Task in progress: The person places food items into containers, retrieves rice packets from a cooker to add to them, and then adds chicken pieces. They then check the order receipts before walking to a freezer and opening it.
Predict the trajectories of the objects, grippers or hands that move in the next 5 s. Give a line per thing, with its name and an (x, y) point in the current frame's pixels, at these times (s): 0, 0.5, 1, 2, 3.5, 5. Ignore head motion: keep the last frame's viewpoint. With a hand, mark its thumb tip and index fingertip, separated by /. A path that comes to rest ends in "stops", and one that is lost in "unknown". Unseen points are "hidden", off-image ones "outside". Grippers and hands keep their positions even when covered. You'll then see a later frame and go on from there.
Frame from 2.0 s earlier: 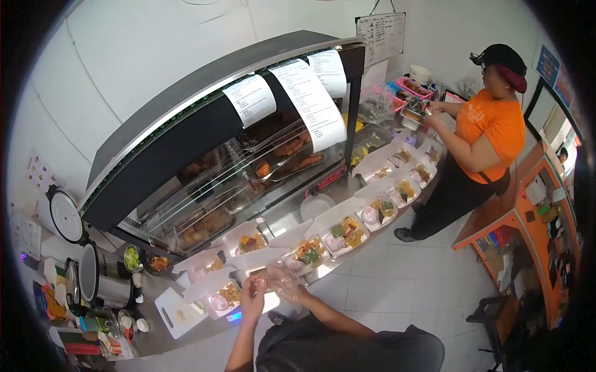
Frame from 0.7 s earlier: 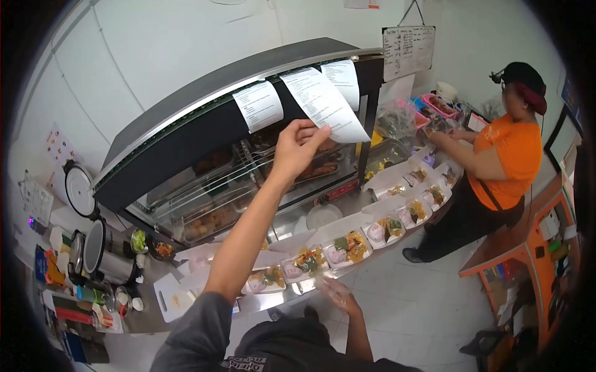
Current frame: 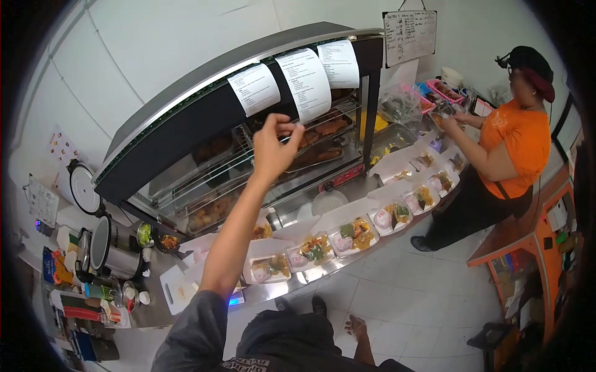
long white order receipt: (307, 86) (307, 86) (307, 86) (309, 89) (311, 105) (263, 281)
left hand: (299, 124)/(289, 118) (279, 90)/(281, 72) (288, 111)/(292, 97) (299, 108)/(301, 114) (300, 118)/(301, 132) (263, 291)/(272, 285)
right hand: (351, 313)/(349, 315) (353, 314)/(352, 315) (354, 320)/(353, 321) (351, 326)/(350, 327) (353, 327)/(350, 330) (309, 298)/(304, 288)

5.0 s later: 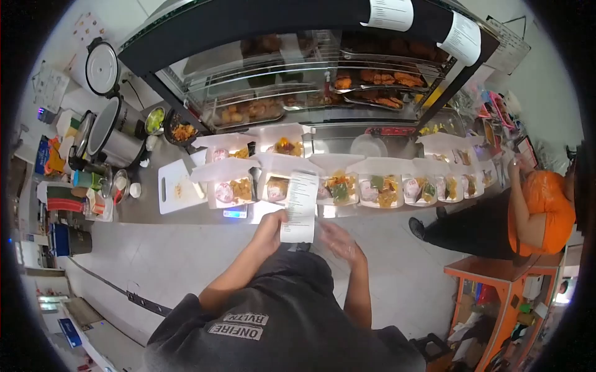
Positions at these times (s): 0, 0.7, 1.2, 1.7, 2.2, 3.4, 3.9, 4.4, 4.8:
long white order receipt: (300, 207) (301, 175) (446, 42) (445, 38) (445, 31) (450, 31) (447, 27) (441, 24) (441, 24)
left hand: (286, 216)/(297, 212) (302, 164)/(306, 155) (444, 14)/outside (447, 6)/outside (444, 1)/outside (454, 18)/(449, 4) (451, 23)/(450, 4) (419, 79)/(413, 74) (427, 119)/(413, 125)
right hand: (327, 238)/(323, 225) (315, 196)/(317, 196) (401, 211)/(396, 215) (402, 246)/(399, 248) (498, 238)/(502, 232) (394, 238)/(393, 240) (394, 253)/(390, 256) (393, 246)/(390, 247) (390, 259)/(384, 261)

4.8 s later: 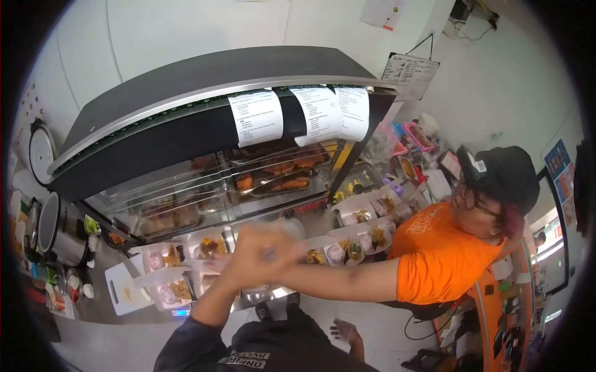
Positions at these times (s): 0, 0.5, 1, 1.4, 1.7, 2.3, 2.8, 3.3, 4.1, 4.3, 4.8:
left hand: (301, 244)/(290, 250) (296, 325)/(271, 303) (258, 289)/(257, 289) (288, 269)/(285, 271) (311, 289)/(305, 291) (277, 263)/(276, 266) (275, 274)/(273, 274) (269, 279)/(267, 277) (255, 272)/(256, 273) (267, 275)/(266, 274) (268, 280)/(269, 280)
right hand: (336, 319)/(333, 321) (289, 267)/(273, 258) (267, 267)/(257, 261) (288, 274)/(282, 263) (295, 263)/(289, 258) (293, 282)/(287, 269) (311, 272)/(280, 275) (318, 269)/(287, 265) (320, 266)/(285, 265) (325, 259)/(291, 258) (322, 260)/(288, 261)

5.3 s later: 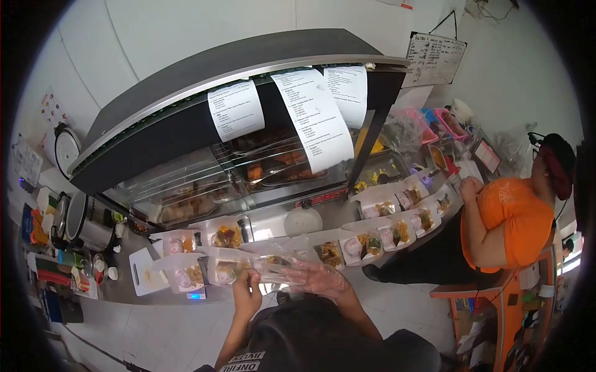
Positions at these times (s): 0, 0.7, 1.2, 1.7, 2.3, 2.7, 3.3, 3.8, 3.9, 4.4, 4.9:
left hand: (257, 272)/(258, 273) (240, 297)/(231, 271) (108, 237)/(106, 238) (137, 209)/(133, 208) (188, 326)/(198, 315) (256, 350)/(261, 347) (305, 165)/(282, 140) (304, 159)/(304, 159) (303, 158)/(304, 160) (295, 156)/(297, 158) (294, 154)/(296, 153)
right hand: (323, 262)/(294, 259) (252, 292)/(243, 294) (248, 266)/(240, 256) (253, 280)/(251, 268) (201, 338)/(194, 333) (242, 351)/(242, 352) (355, 283)/(352, 277) (360, 296)/(358, 297) (360, 283)/(356, 286) (373, 251)/(360, 245) (372, 252)/(361, 249)

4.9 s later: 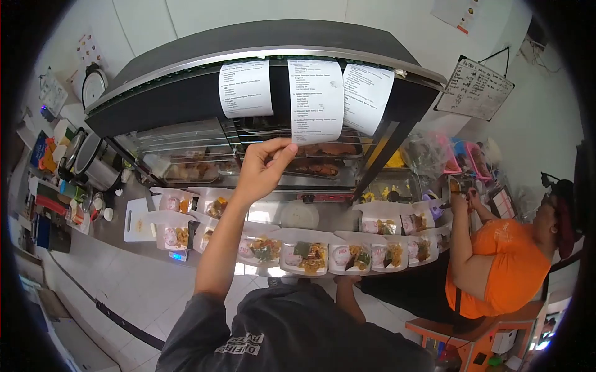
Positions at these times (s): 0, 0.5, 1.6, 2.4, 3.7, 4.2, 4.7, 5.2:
right hand: (360, 266)/(351, 259) (356, 257)/(353, 256) (356, 252)/(352, 262) (355, 252)/(352, 261) (355, 255)/(353, 260) (352, 258)/(352, 265) (355, 261)/(351, 261) (355, 256)/(349, 261)

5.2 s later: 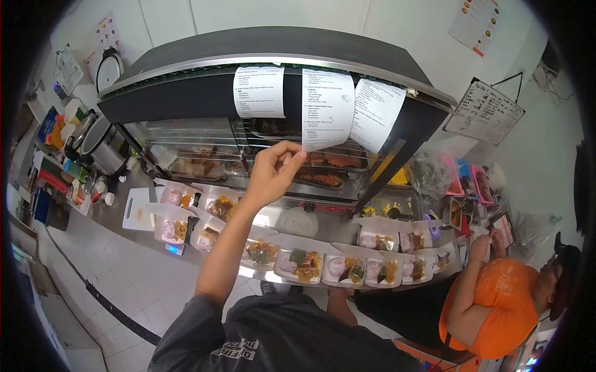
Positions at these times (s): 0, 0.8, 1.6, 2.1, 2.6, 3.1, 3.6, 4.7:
long white order receipt: (328, 109) (332, 126) (332, 119) (330, 119) (329, 108) (329, 108) hidden hidden
left hand: (303, 152)/(302, 154) (296, 136)/(307, 140) (310, 154)/(309, 139) (322, 156)/(315, 138) (290, 174)/(279, 150) (172, 325)/(170, 320) (120, 299)/(128, 296) (62, 303)/(65, 306)
right hand: (350, 269)/(343, 273) (355, 279)/(350, 272) (340, 285)/(330, 281) (343, 282)/(331, 276) (370, 279)/(360, 277) (275, 293)/(269, 301) (124, 289)/(129, 288) (83, 282)/(86, 282)

